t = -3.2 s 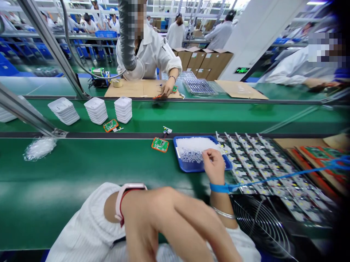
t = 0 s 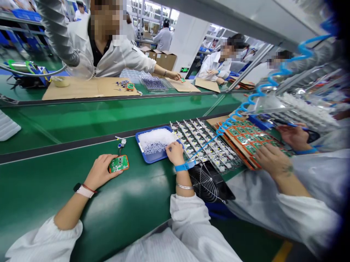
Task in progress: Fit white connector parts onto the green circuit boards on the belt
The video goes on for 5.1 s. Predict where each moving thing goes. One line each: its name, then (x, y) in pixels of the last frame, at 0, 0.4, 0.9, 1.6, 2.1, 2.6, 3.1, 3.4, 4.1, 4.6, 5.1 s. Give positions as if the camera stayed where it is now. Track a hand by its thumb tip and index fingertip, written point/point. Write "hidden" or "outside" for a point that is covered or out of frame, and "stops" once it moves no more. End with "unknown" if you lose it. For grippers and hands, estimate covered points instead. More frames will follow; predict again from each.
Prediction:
green circuit board with orange frame: (119, 164) (119, 165) (118, 172) (114, 175) (113, 175) (116, 167) (112, 169) (109, 172) (109, 173) (102, 120) (93, 126)
left hand: (122, 171)/(118, 157) (122, 171)/(119, 157) (125, 176)/(122, 162) (122, 165)/(124, 167) (122, 165)/(122, 167) (123, 165)/(124, 164) (123, 165)/(124, 164) (124, 165)/(125, 166) (124, 169)/(122, 161) (105, 130)/(101, 125) (90, 132)/(84, 122)
right hand: (167, 148)/(167, 151) (168, 148)/(167, 151) (160, 147)/(159, 150) (125, 165)/(125, 168) (126, 164)/(126, 167) (167, 150)/(168, 152) (155, 149)/(154, 153) (126, 164)/(126, 166) (128, 161)/(128, 164) (167, 147)/(165, 147) (165, 146)/(164, 148)

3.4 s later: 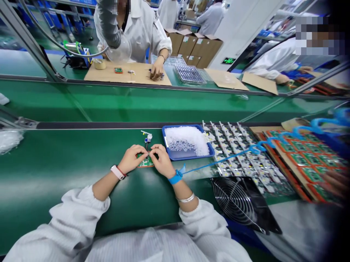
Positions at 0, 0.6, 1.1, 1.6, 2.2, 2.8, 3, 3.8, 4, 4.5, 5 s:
green circuit board with orange frame: (146, 162) (150, 165) hidden (135, 110) (76, 109) stops
left hand: (148, 154)/(148, 155) (147, 158)/(145, 150) (137, 117)/(132, 110) (120, 116)/(116, 105) (129, 126)/(127, 120) (129, 127)/(128, 122) stops
right hand: (150, 154)/(150, 157) (153, 152)/(152, 155) (195, 147)/(193, 147) (192, 146)/(191, 148) (195, 146)/(193, 149) (192, 146)/(191, 148) (191, 146)/(190, 148) (194, 145)/(191, 147) (201, 142)/(198, 143) (197, 138)/(195, 140) (197, 142)/(196, 144)

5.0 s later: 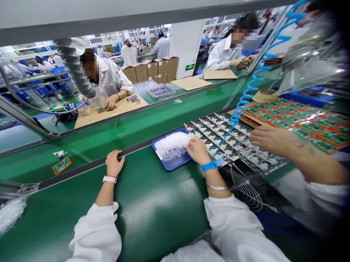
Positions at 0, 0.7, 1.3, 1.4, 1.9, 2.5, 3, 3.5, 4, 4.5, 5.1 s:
green circuit board with orange frame: (101, 110) (101, 110) (101, 110) (101, 110) (101, 110) (101, 110) (101, 110) (101, 110) (101, 110) (142, 155) (141, 157)
left hand: (124, 155)/(122, 152) (124, 155)/(122, 152) (123, 155)/(122, 152) (124, 155)/(122, 152) (123, 155)/(122, 152) (124, 155)/(122, 151) (124, 155)/(122, 152) (124, 156)/(122, 152) (130, 155)/(127, 150) (143, 161)/(140, 150) (143, 163)/(139, 153)
right hand: (187, 146)/(187, 148) (188, 151)/(187, 153) (190, 153)/(186, 154) (191, 153)/(187, 154) (190, 151)/(187, 153) (191, 150)/(187, 150) (187, 146)/(186, 147) (183, 145)/(183, 148) (183, 145)/(183, 148) (184, 154)/(185, 157) (186, 152)/(186, 154)

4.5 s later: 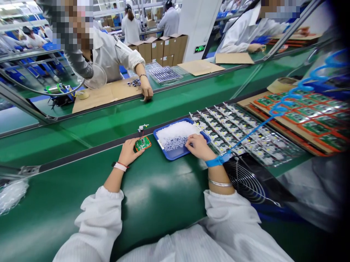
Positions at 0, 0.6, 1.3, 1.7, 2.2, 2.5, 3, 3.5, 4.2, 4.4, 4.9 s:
green circuit board with orange frame: (143, 144) (143, 146) (146, 156) (147, 158) (146, 159) (147, 163) stops
left hand: (144, 150)/(140, 139) (143, 152)/(140, 142) (146, 162)/(144, 150) (146, 164)/(144, 152) (146, 164)/(144, 153) (148, 169)/(147, 156) (146, 156)/(147, 158) (145, 157)/(146, 156) (146, 157)/(147, 155) (146, 157)/(147, 156) (145, 155)/(146, 152)
right hand: (187, 144)/(187, 147) (189, 142)/(188, 144) (186, 143)/(187, 146) (187, 143)/(187, 146) (187, 143)/(187, 146) (162, 150)/(161, 152) (149, 155)/(149, 158) (151, 152)/(150, 156) (187, 142)/(187, 145) (187, 142)/(187, 146) (163, 146)/(163, 149)

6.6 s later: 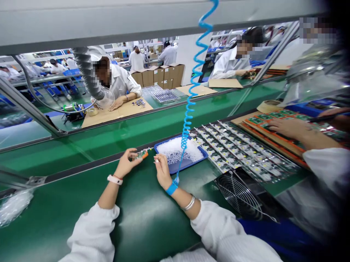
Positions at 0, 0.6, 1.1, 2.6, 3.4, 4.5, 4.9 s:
green circuit board with orange frame: (140, 155) (127, 137) (70, 139) stops
left hand: (141, 157)/(136, 148) (135, 142)/(131, 137) (147, 159)/(141, 150) (141, 163)/(140, 156) (141, 163)/(140, 157) (144, 164)/(141, 157) (144, 164)/(144, 158)
right hand: (158, 161)/(154, 159) (149, 160)/(148, 160) unknown

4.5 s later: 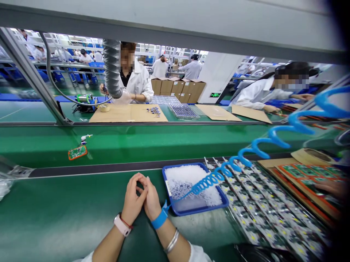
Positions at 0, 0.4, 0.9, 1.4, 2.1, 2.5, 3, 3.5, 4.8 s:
right hand: (146, 177)/(136, 178) (145, 177)/(137, 177) (144, 177)/(137, 177) (143, 178)/(138, 177) (142, 178)/(136, 177) stops

